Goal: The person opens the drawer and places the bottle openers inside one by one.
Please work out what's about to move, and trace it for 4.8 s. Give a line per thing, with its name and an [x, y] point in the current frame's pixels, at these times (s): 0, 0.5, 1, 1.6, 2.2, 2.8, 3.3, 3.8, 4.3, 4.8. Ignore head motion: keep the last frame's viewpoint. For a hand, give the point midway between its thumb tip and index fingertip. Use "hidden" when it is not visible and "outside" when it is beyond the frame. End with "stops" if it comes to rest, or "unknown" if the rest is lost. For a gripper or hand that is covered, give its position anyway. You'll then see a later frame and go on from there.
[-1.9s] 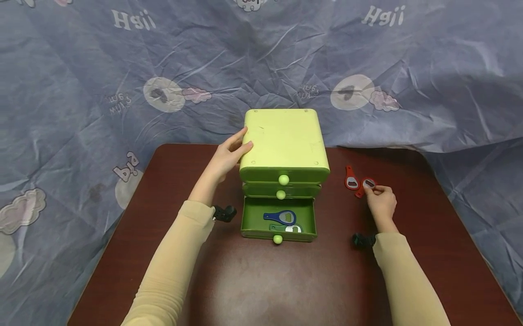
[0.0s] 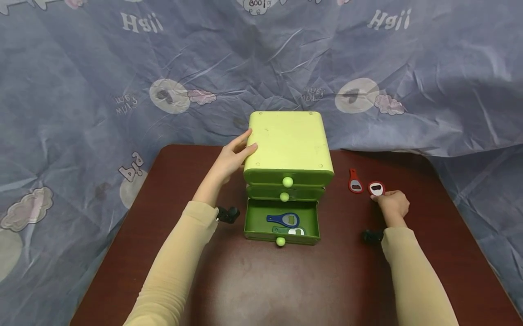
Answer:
red bottle opener: [378, 191] [369, 192] [340, 204] [288, 219] [275, 227] stops
right hand: [385, 198] [376, 199] [347, 211] [299, 224] [284, 228] [300, 215] [337, 199] [361, 182] stops

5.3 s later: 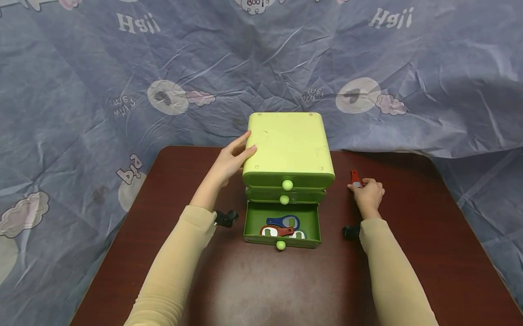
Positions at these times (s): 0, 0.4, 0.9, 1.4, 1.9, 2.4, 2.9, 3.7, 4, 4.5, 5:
red bottle opener: [356, 181] [360, 184] [357, 193] [348, 204] [320, 221] [293, 222] stops
right hand: [363, 183] [365, 186] [368, 189] [357, 198] [328, 215] [300, 219] [298, 219] [287, 257] [284, 257] [282, 252] [283, 240]

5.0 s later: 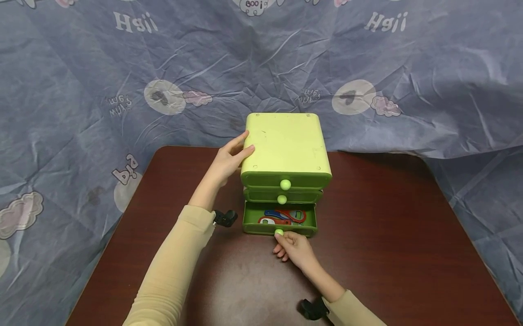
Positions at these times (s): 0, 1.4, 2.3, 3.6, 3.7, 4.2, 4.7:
green drawer with round knob: [280, 219] [281, 205] stops
right hand: [280, 239] [281, 215] [281, 211] [284, 213] [284, 213] [285, 213] [321, 209]

